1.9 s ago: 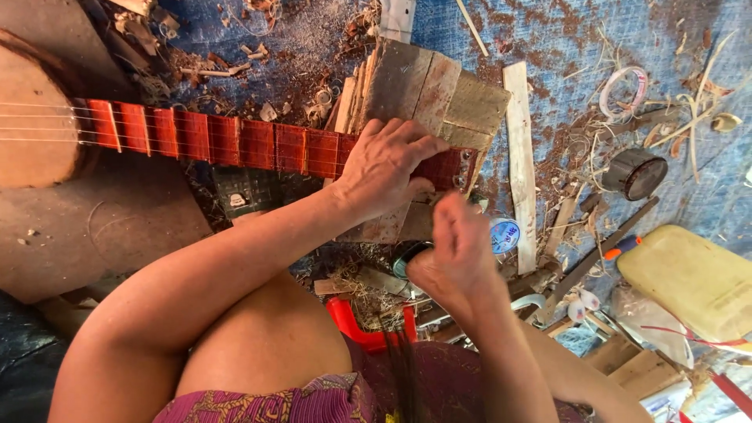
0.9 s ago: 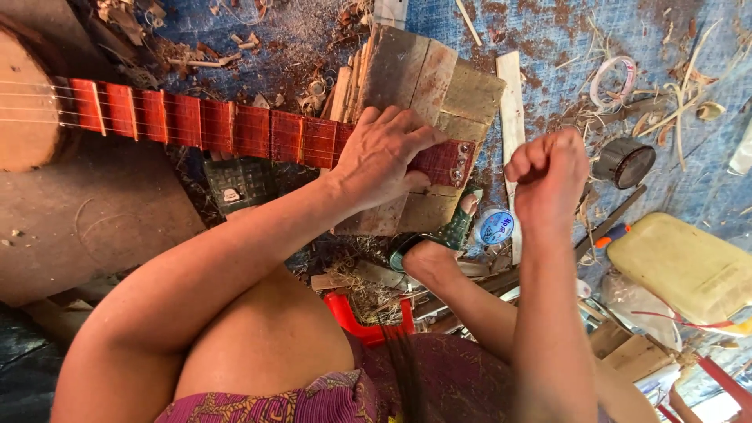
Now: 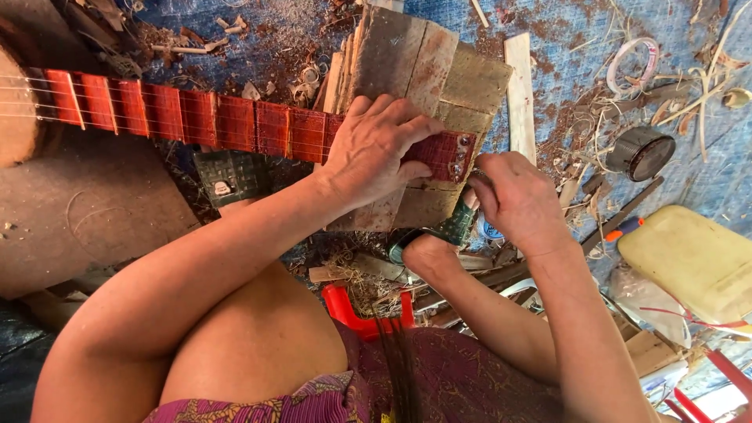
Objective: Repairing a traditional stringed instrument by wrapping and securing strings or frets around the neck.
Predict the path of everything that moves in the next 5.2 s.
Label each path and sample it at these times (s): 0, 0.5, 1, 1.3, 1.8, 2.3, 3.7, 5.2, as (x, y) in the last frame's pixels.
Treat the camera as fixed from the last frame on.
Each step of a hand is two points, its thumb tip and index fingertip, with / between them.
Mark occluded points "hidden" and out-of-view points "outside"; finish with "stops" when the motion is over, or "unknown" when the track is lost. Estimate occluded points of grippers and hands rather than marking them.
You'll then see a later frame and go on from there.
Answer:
thin clear nylon string: (471, 173) (471, 177) (478, 175) (470, 183) (443, 181) (468, 163) (458, 182) (436, 190)
right hand: (472, 179)/(481, 169) (472, 183)/(479, 186) (487, 184)/(492, 190) (472, 205)/(480, 209) (431, 192)/(434, 190) (476, 163)/(477, 164) (463, 197)/(458, 201) (434, 207)/(430, 203)

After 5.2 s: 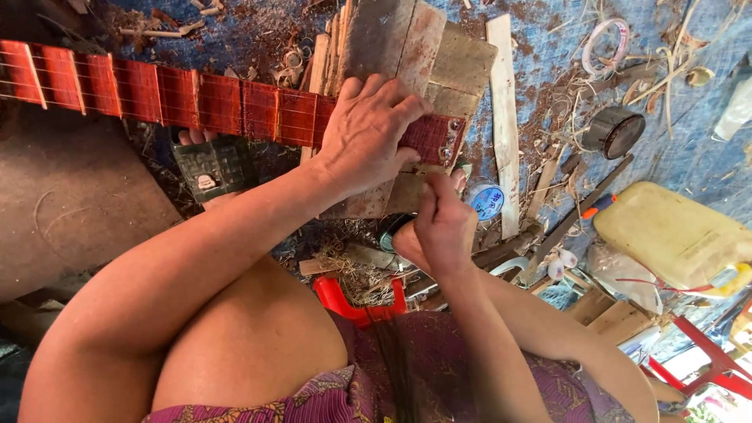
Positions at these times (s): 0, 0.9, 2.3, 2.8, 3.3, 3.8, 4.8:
wooden stringed instrument with red neck: (182, 98) (180, 106) (178, 105) (176, 107) (167, 124) (145, 152) (120, 135)
thin clear nylon string: (431, 172) (455, 150) (429, 177) (421, 175) (386, 187) (377, 191) (370, 183)
left hand: (417, 155)/(423, 109) (416, 157)/(419, 107) (398, 168)/(400, 162) (397, 173)/(391, 176) (360, 217)/(355, 203) (393, 197)/(375, 185) (377, 186)/(360, 177)
right hand: (430, 189)/(425, 186) (466, 154)/(452, 158) (429, 189)/(429, 187) (410, 190)/(409, 184) (404, 202)/(406, 208) (384, 200)/(381, 198) (374, 188)/(388, 186)

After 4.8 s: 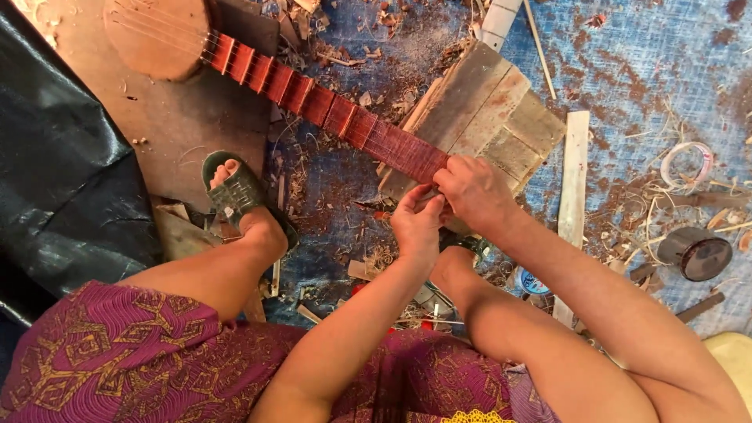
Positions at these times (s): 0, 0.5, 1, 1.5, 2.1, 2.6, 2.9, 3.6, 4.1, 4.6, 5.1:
wooden stringed instrument with red neck: (294, 92) (292, 89) (293, 89) (295, 86) (287, 87) (346, 102) (365, 108) (375, 103) (379, 102) (388, 106) (388, 102)
thin clear nylon string: (436, 188) (430, 189) (441, 188) (427, 184) (423, 190) (494, 203) (494, 206) (504, 204) (498, 195) stops
left hand: (441, 195)/(429, 186) (435, 193)/(432, 186) (428, 190)/(424, 183) (421, 190)/(418, 184) (418, 193)/(414, 186) (489, 205)/(487, 201) (489, 210)/(488, 204) (491, 211)/(491, 205) (480, 184)/(479, 183) (480, 195)/(476, 190) (482, 206)/(482, 198)
right hand: (438, 190)/(450, 191) (431, 197)/(440, 186) (452, 192)/(463, 188) (440, 181)/(443, 188) (425, 198)/(421, 136) (504, 215)/(497, 162) (552, 214)/(561, 202) (515, 204)/(518, 211) (514, 204)/(513, 212) (511, 203)/(508, 209) (509, 202)/(504, 204)

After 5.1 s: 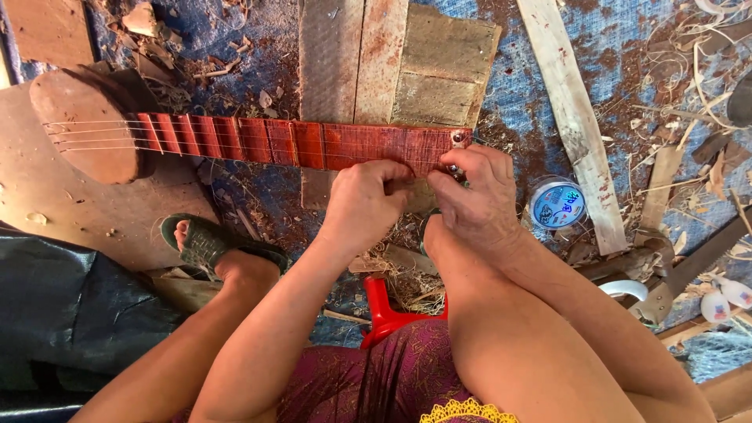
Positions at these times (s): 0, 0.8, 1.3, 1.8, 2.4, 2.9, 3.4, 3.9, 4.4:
thin clear nylon string: (421, 175) (417, 175) (408, 171) (402, 171) (409, 177) (407, 175) (405, 171) (409, 166) (409, 167)
left hand: (409, 193)/(410, 180) (405, 178)/(407, 172) (390, 174)/(396, 165) (378, 165)/(373, 170) (407, 192)/(396, 164) (400, 182)/(392, 170) (400, 174)/(383, 149) (400, 171)/(404, 163) (401, 178)/(405, 165)
right hand: (434, 179)/(435, 179) (429, 183)/(429, 182) (421, 178)/(422, 177) (422, 184)/(422, 181) (416, 184)/(419, 180) (417, 176)/(418, 179) (415, 173)/(412, 175) stops

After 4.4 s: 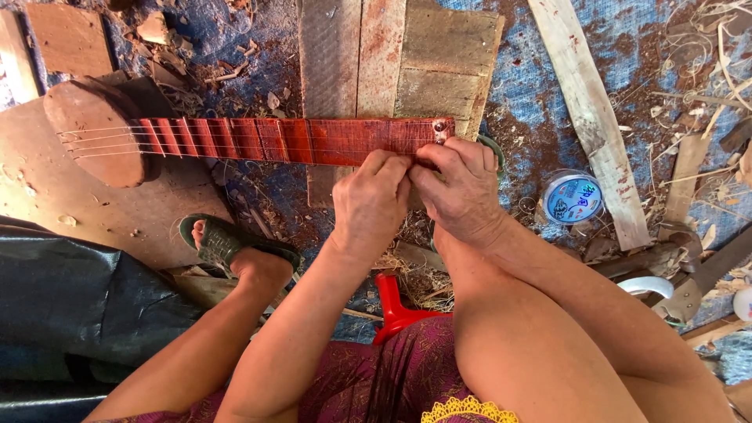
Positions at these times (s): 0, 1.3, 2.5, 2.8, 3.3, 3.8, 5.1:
wooden stringed instrument with red neck: (223, 137) (222, 138) (220, 138) (218, 138) (213, 139) (213, 141) (209, 147)
thin clear nylon string: (411, 162) (406, 164) (402, 164) (402, 164) (399, 163) (402, 167) (394, 170)
left hand: (403, 174)/(407, 161) (400, 164)/(401, 169) (402, 164)/(393, 162) (400, 164)/(392, 161) (392, 165)/(391, 163) (377, 178)/(386, 170) (386, 179)/(393, 178)
right hand: (414, 169)/(416, 172) (415, 167)/(414, 169) (412, 168)/(410, 170) (409, 169)/(410, 170) (406, 170)/(408, 171) (405, 179)/(410, 178) (393, 174)/(407, 176)

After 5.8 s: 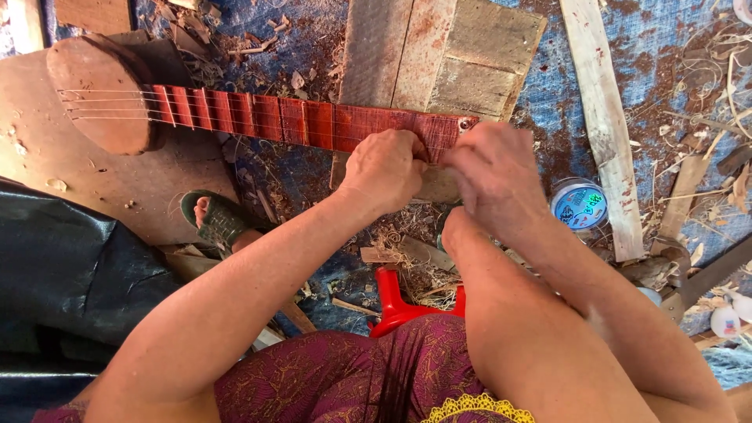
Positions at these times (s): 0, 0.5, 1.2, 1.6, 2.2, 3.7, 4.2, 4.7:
wooden stringed instrument with red neck: (247, 115) (244, 115) (245, 116) (241, 114) (260, 109) (273, 121) (264, 118) (266, 114)
thin clear nylon string: (432, 163) (426, 159) (426, 157) (455, 148) (482, 146) (491, 154) (498, 169) (499, 160)
left hand: (418, 168)/(420, 164) (415, 165)/(419, 163) (414, 167)/(422, 165) (417, 166)/(420, 163) (439, 139)/(433, 130) (489, 161)/(472, 96) (488, 171)/(476, 104) (468, 179)/(483, 110)
right hand: (445, 167)/(451, 166) (436, 158)/(443, 161) (432, 161)/(444, 163) (484, 138)/(490, 147) (506, 132)/(508, 140) (502, 137)/(524, 153) (518, 177)/(509, 175) (524, 153)/(512, 164)

